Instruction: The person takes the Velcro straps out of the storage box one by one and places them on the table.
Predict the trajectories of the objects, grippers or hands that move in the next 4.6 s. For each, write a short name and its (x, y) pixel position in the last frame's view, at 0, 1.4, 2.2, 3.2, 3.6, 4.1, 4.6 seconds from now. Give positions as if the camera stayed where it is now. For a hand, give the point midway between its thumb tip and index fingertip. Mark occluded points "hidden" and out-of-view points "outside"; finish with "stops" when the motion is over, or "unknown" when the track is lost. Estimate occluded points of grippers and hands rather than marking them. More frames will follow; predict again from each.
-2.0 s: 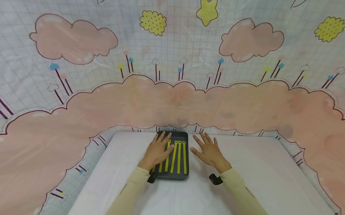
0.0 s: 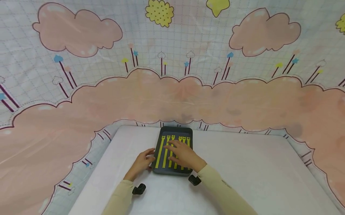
yellow Velcro strap: (160, 151) (160, 151) (160, 151) (161, 152) (161, 151) (162, 147) (163, 143)
right hand: (163, 152) (157, 149) (156, 151) (156, 153) (156, 152) (156, 149) (159, 144)

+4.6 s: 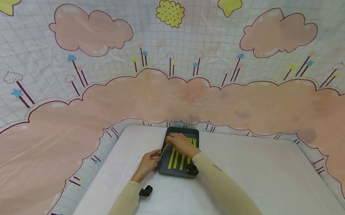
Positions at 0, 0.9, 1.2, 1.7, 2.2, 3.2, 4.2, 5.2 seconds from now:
yellow Velcro strap: (169, 143) (179, 139) (183, 141) (190, 140) (199, 144) (206, 148) (204, 151) (204, 154)
right hand: (165, 144) (174, 139) (177, 138) (185, 137) (194, 140) (201, 145) (200, 148) (202, 148)

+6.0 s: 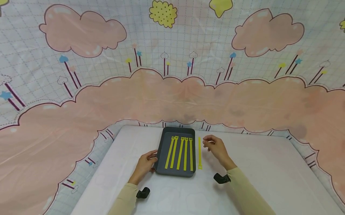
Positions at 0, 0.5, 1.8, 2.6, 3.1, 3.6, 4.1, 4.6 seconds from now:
right hand: (199, 140) (195, 138) (179, 145) (171, 145) (166, 147) (165, 149) stops

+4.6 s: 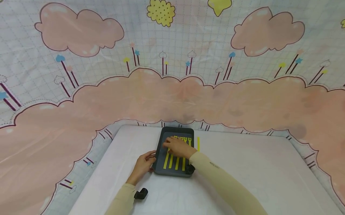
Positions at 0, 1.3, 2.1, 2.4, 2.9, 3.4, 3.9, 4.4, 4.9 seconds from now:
yellow Velcro strap: (168, 152) (167, 152) (167, 149) (166, 147) (168, 146) (169, 144) (171, 141) (176, 139) (179, 139)
right hand: (162, 151) (161, 150) (160, 148) (160, 147) (162, 146) (165, 145) (165, 142) (172, 136) (176, 137)

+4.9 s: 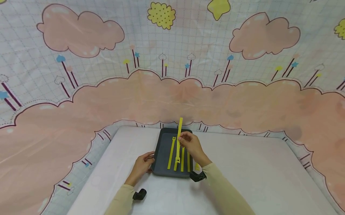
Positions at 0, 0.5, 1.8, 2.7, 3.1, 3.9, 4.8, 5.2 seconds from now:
yellow Velcro strap: (178, 140) (186, 139) (204, 144) (205, 150) (205, 151) (204, 152) stops
right hand: (175, 138) (183, 137) (200, 143) (202, 148) (201, 149) (201, 150) (202, 148) (204, 146)

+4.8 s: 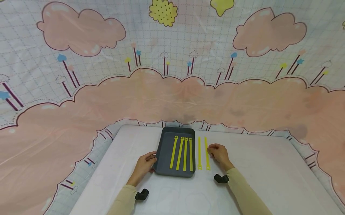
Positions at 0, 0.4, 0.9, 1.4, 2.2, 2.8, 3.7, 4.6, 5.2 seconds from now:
right hand: (205, 148) (207, 145) (207, 142) (205, 141) (193, 145) (180, 150) (169, 151) (167, 151) (167, 150)

